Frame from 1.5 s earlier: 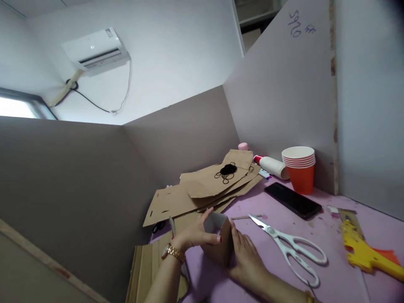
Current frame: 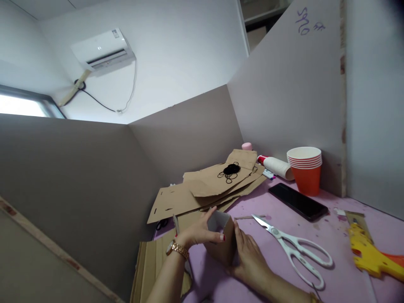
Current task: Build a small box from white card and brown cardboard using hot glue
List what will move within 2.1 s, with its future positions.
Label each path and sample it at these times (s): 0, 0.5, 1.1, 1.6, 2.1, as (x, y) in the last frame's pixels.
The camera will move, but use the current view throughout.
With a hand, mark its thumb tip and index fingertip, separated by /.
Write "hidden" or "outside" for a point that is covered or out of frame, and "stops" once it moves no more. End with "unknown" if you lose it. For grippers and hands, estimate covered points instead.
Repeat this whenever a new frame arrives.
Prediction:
left hand: (224, 242)/(214, 208) (225, 239)/(213, 208) (195, 220)/(199, 220) (220, 254)/(221, 250) (221, 252)/(221, 254)
right hand: (235, 268)/(234, 223) (233, 264)/(234, 224) (231, 262)/(234, 223) (230, 260)/(234, 225) (232, 264)/(235, 225)

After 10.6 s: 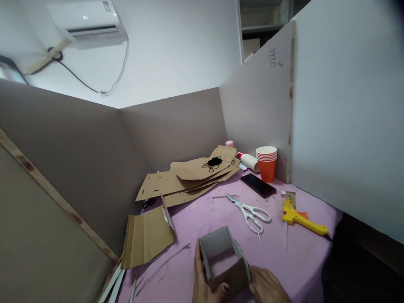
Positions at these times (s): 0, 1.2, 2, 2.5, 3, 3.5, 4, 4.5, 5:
folded brown cardboard box sleeve with white lining: (224, 260) (222, 253) (219, 250) (217, 249) (217, 250) (217, 250) (216, 250) (220, 258) (221, 264)
left hand: (219, 284)/(196, 242) (233, 271)/(238, 268) (234, 265)/(239, 246) (225, 268)/(240, 249) (226, 268)/(240, 249) (226, 267)/(240, 249) (227, 267)/(240, 249) (222, 272)/(220, 250) (197, 257)/(191, 244)
right hand: (252, 281)/(238, 270) (256, 284)/(238, 266) (254, 281)/(237, 262) (261, 294)/(242, 265) (255, 282)/(246, 278) (254, 282)/(245, 282) (254, 280)/(247, 284) (245, 279)/(233, 266) (242, 279)/(234, 253)

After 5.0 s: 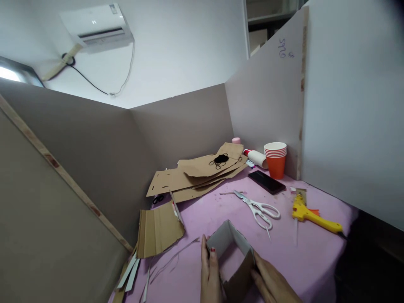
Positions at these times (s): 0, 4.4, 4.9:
folded brown cardboard box sleeve with white lining: (230, 257) (233, 251) (236, 247)
right hand: (252, 272)/(243, 247) (264, 277)/(246, 245) (270, 277)/(250, 239)

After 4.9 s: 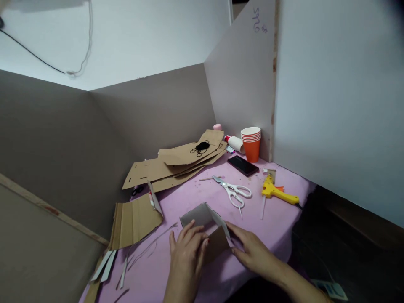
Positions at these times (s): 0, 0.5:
left hand: (202, 239)/(210, 239) (202, 258)/(172, 220)
right hand: (236, 251)/(221, 221) (239, 199)/(234, 189)

